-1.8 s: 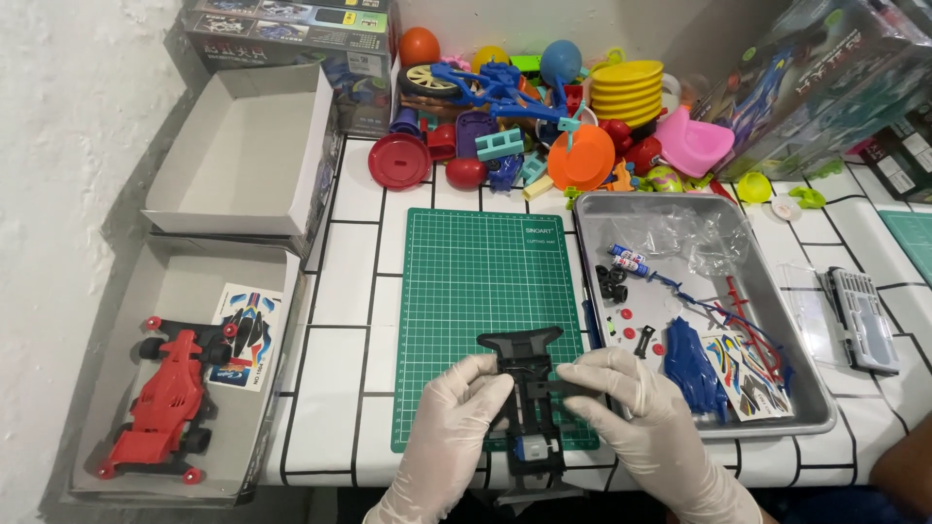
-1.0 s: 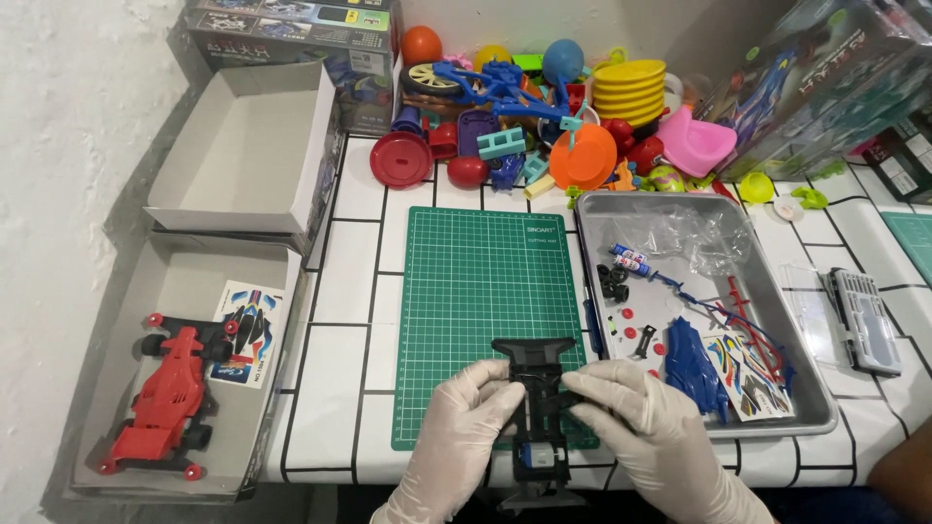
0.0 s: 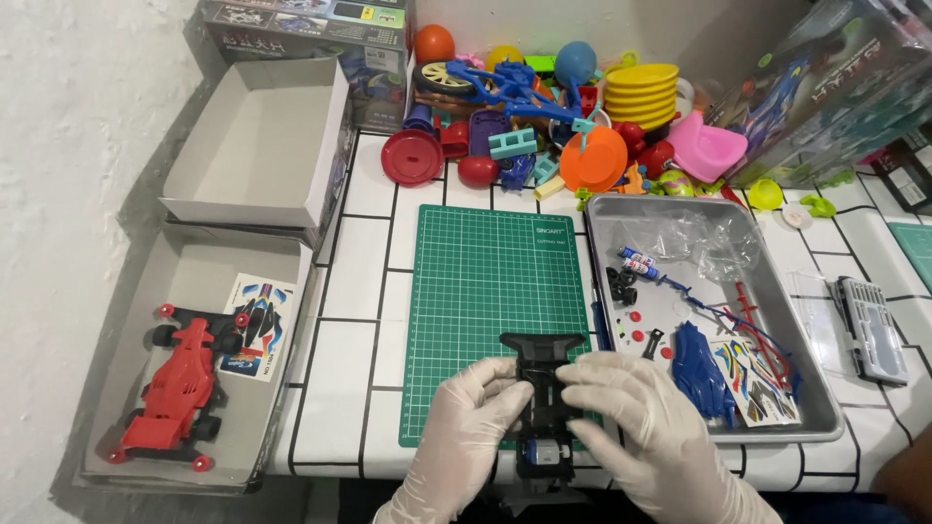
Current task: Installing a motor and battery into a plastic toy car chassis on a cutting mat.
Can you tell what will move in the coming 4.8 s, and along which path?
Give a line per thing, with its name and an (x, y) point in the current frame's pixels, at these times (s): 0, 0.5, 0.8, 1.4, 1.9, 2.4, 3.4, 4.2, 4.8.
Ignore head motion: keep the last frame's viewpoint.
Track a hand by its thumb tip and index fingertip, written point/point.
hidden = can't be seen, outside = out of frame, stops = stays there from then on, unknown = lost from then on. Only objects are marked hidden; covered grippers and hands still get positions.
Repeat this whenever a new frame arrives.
left hand: (533, 385)/(546, 377) (530, 384)/(540, 387) (522, 382)/(525, 397) (529, 383)/(542, 377) (534, 385)/(543, 375) (533, 390)/(545, 371) (527, 385)/(537, 363) (522, 377)/(533, 349) (523, 372)/(531, 355)
right hand: (572, 419)/(567, 392) (560, 441)/(556, 417) (555, 445)/(551, 420) (573, 401)/(574, 371) (563, 396)/(561, 366) (569, 387)/(565, 360) (561, 385)/(556, 358) (566, 384)/(561, 357) (561, 380)/(550, 354)

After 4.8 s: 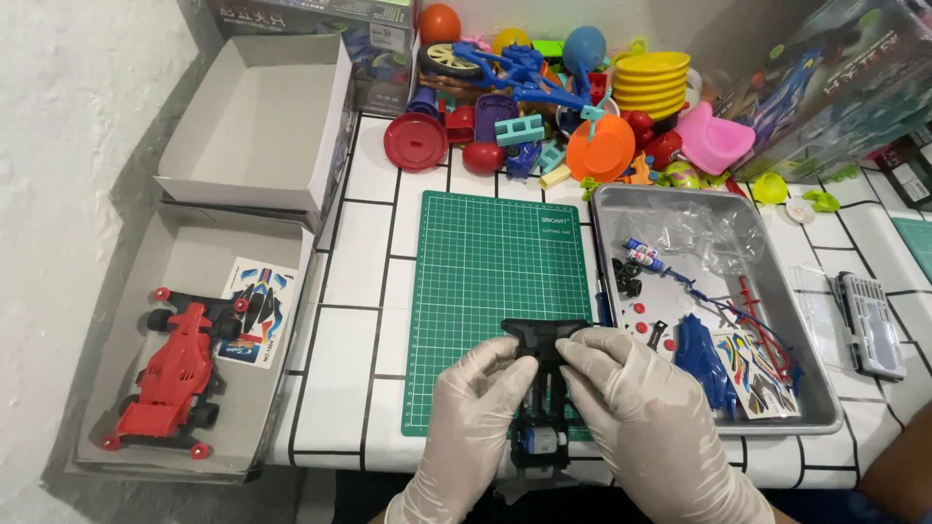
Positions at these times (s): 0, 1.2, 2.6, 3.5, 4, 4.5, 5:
black toy car chassis: (545, 397) (550, 398) (578, 411) (595, 434) (612, 420) (618, 426) (617, 455)
left hand: (533, 362)/(539, 344) (532, 375)/(540, 365) (559, 414)/(561, 375) (574, 460)/(578, 402) (586, 446)/(590, 392) (588, 457)/(596, 398) (582, 453)/(594, 420)
right hand: (570, 370)/(559, 343) (572, 396)/(600, 349) (597, 414)/(593, 392) (612, 440)/(606, 411) (617, 420)/(611, 391) (619, 422)/(615, 391) (628, 459)/(627, 419)

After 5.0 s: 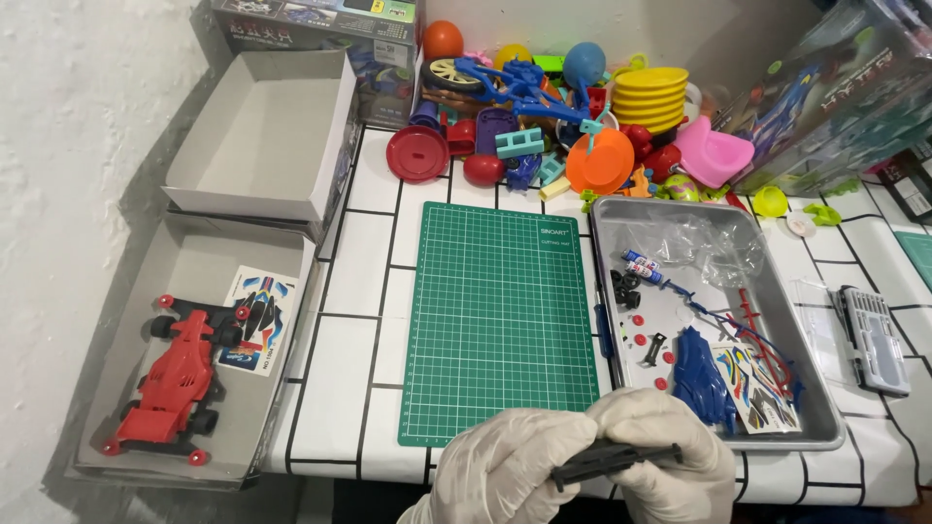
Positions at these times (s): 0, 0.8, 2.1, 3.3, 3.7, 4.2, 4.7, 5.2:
black toy car chassis: (609, 464) (565, 413) (562, 431) stops
left hand: (573, 461)/(585, 428) (552, 400)/(576, 369) (562, 433)/(564, 377) (552, 417)/(569, 390) (550, 417)/(566, 418) (548, 415)/(564, 407) (553, 417)/(576, 389) (554, 416)/(571, 376)
right hand: (620, 469)/(620, 428) (587, 395)/(596, 376) (572, 417)/(578, 393) (568, 416)/(577, 394) (567, 415)/(570, 390) (564, 412)/(566, 393) (570, 412)/(565, 391) (578, 408)/(565, 389)

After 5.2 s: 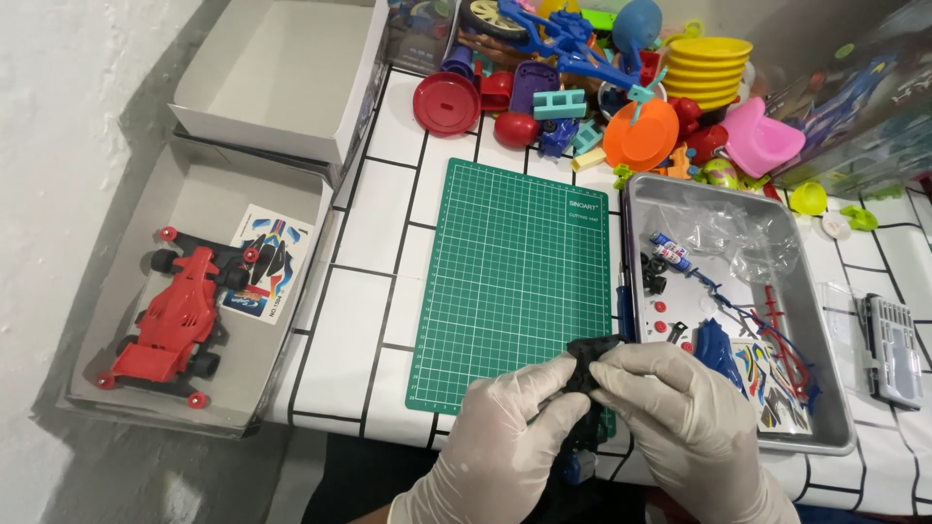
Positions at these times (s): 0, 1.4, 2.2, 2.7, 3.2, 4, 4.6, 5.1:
black toy car chassis: (587, 413) (594, 418) (599, 422) (598, 422) (591, 420) (581, 404) (569, 405) (593, 426)
left hand: (586, 396)/(605, 356) (596, 404)/(617, 360) (603, 407)/(626, 370) (600, 407)/(625, 375) (605, 396)/(623, 356) (578, 370)/(597, 390) (554, 395)/(569, 369) (574, 422)/(596, 386)
right hand: (604, 390)/(594, 369) (607, 392)/(614, 369) (613, 400)/(618, 379) (611, 398)/(618, 377) (598, 389)/(602, 367) (602, 387)/(604, 359) (599, 410)/(644, 390) (610, 442)/(609, 409)

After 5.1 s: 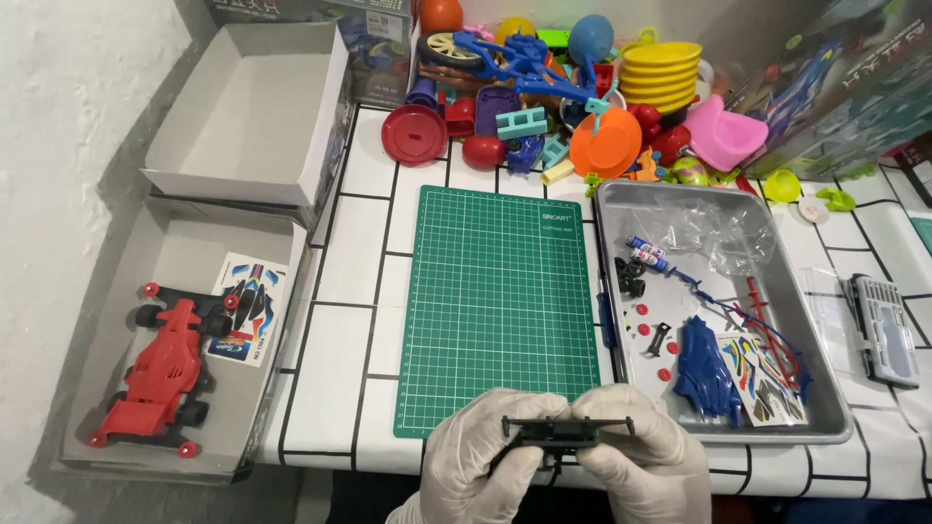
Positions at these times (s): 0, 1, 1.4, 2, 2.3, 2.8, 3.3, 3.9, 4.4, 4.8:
black toy car chassis: (562, 441) (575, 445) (560, 424) (540, 458) (532, 464) (533, 458) (548, 468) (550, 478) (547, 480) (537, 473)
left hand: (534, 440)/(554, 403) (549, 452)/(570, 420) (549, 436)/(551, 395) (536, 446)/(538, 407) (513, 449)/(534, 415) (510, 445)/(533, 407) (523, 468)/(556, 438) (524, 475)/(557, 433) (521, 478)/(550, 435) (525, 474)/(548, 441)
right hand: (586, 454)/(584, 421) (584, 463)/(580, 432) (574, 421)/(593, 391) (553, 436)/(559, 413) (551, 453)/(554, 425) (565, 450)/(567, 426) (567, 473)/(570, 461) (574, 481)/(575, 478) (577, 481)/(567, 476) (567, 462)/(551, 456)

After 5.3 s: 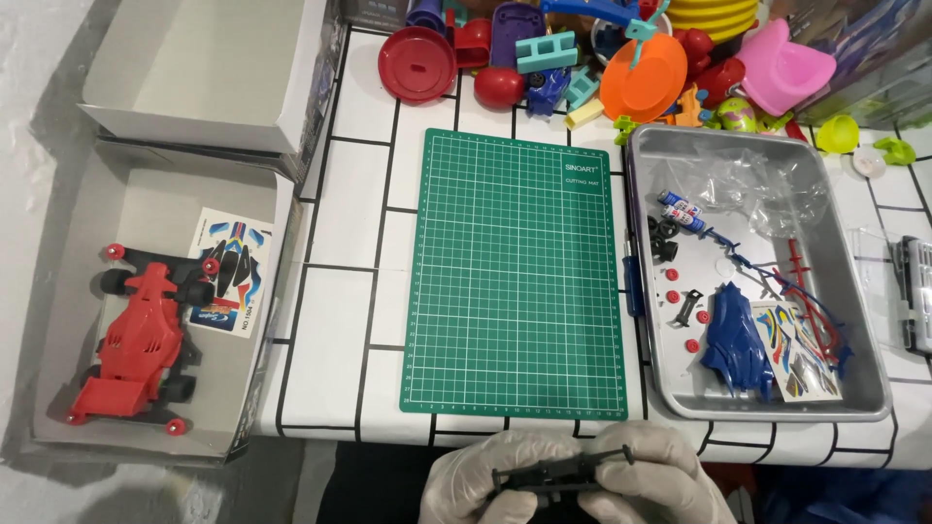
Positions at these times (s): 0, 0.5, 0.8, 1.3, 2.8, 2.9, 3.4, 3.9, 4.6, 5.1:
black toy car chassis: (561, 479) (559, 473) (560, 468) (556, 461) (590, 464) (581, 451) (568, 465) (577, 475) outside outside
left hand: (532, 485)/(579, 450) (537, 476)/(573, 448) (547, 476)/(565, 441) (542, 454)/(561, 449) (573, 498)/(567, 409) (558, 489)/(543, 383) (547, 415)/(539, 439) (569, 428)/(549, 471) outside/(591, 518) (584, 499)/outside
right hand: (591, 497)/(608, 473) (588, 479)/(592, 455) (586, 477)/(588, 455) (575, 465)/(574, 444) (611, 478)/(592, 442) (607, 464)/(599, 439) (609, 413)/(644, 451) (586, 427)/(647, 470) (647, 523)/outside (615, 500)/outside

